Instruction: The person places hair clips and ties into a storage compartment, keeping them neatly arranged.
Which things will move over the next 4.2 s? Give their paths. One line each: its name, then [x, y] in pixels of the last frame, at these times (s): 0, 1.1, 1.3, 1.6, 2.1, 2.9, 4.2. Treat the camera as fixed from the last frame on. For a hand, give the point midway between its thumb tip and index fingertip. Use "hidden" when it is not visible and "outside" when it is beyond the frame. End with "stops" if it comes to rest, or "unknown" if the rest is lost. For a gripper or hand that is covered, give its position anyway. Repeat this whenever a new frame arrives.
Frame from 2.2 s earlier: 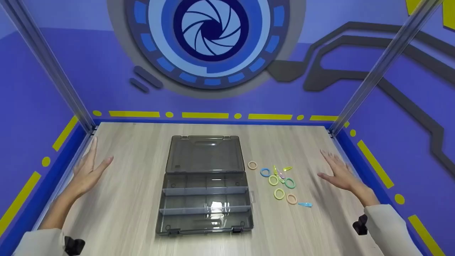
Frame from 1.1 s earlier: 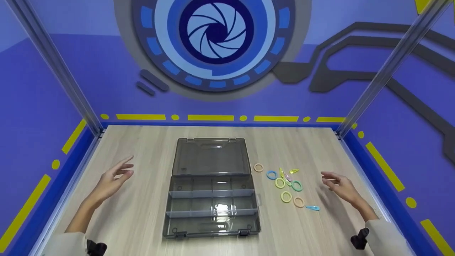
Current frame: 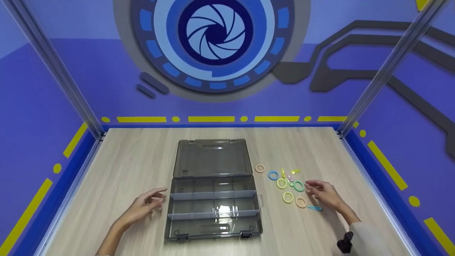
green hair tie: [299, 186] [300, 188] [303, 188] [305, 186] [301, 182] [280, 183] [243, 191]
left hand: [169, 195] [174, 202] stops
right hand: [310, 187] [304, 186] [307, 187] [309, 184] [305, 181] [286, 183] [249, 192]

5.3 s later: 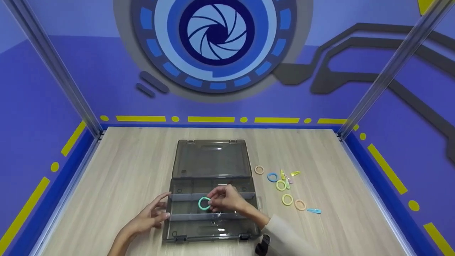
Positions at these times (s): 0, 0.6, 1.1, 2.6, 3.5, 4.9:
green hair tie: [205, 203] [194, 207] [188, 210] [176, 213] stops
right hand: [211, 204] [200, 208] [195, 210] [185, 210] [244, 193] [306, 202]

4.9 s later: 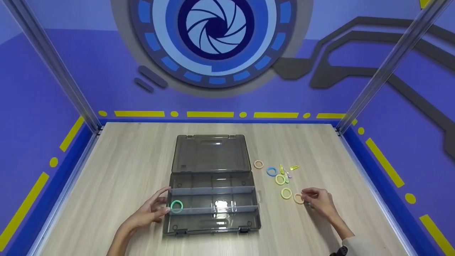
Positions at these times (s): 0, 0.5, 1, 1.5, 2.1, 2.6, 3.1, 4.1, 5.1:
peach hair tie: [299, 198] [299, 197] [290, 194] [263, 191] [233, 196] [217, 199] [207, 203] [189, 204] [188, 202]
right hand: [304, 196] [302, 196] [294, 193] [269, 190] [239, 197] [224, 200] [213, 204] [197, 204] [207, 196]

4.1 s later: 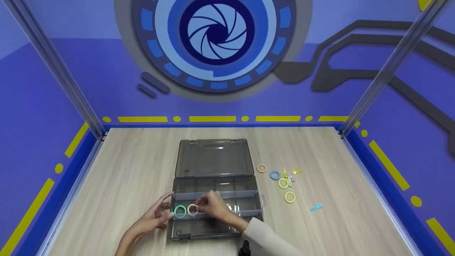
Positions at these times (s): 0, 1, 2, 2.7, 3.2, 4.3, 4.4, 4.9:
yellow hair tie: [290, 197] [290, 197] [290, 197] [291, 200] [281, 193] [219, 207] stops
right hand: [200, 209] [210, 201] [293, 188] [293, 198] [284, 190] [224, 204] stops

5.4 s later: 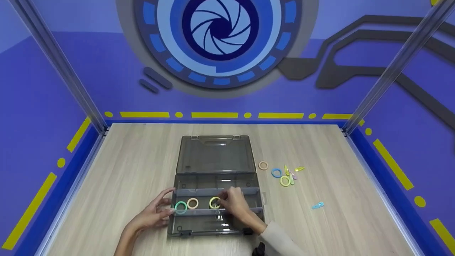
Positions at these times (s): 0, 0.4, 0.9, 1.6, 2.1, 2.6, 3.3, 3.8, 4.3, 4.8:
yellow hair tie: [215, 203] [208, 202] stops
yellow hair tie: [285, 181] [285, 181] [285, 181] [285, 181] [285, 181] [285, 181] [286, 184] [284, 182] [262, 181] [245, 184]
right hand: [221, 201] [216, 202] [215, 203] [229, 193] [276, 175] [291, 182] [291, 183] [287, 181] [266, 179] [248, 184]

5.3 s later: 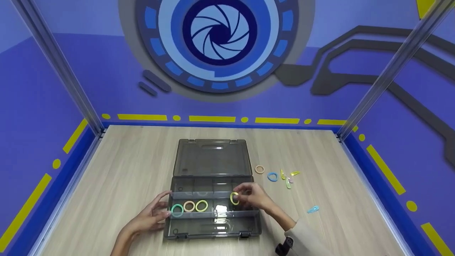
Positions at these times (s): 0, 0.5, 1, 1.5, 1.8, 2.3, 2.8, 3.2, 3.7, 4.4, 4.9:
yellow hair tie: [235, 198] [229, 203] [226, 204] [217, 206] [216, 206] stops
right hand: [237, 198] [233, 203] [230, 203] [223, 205] [223, 206] [222, 206] [243, 191] [267, 175] [278, 178] [278, 179] [279, 182]

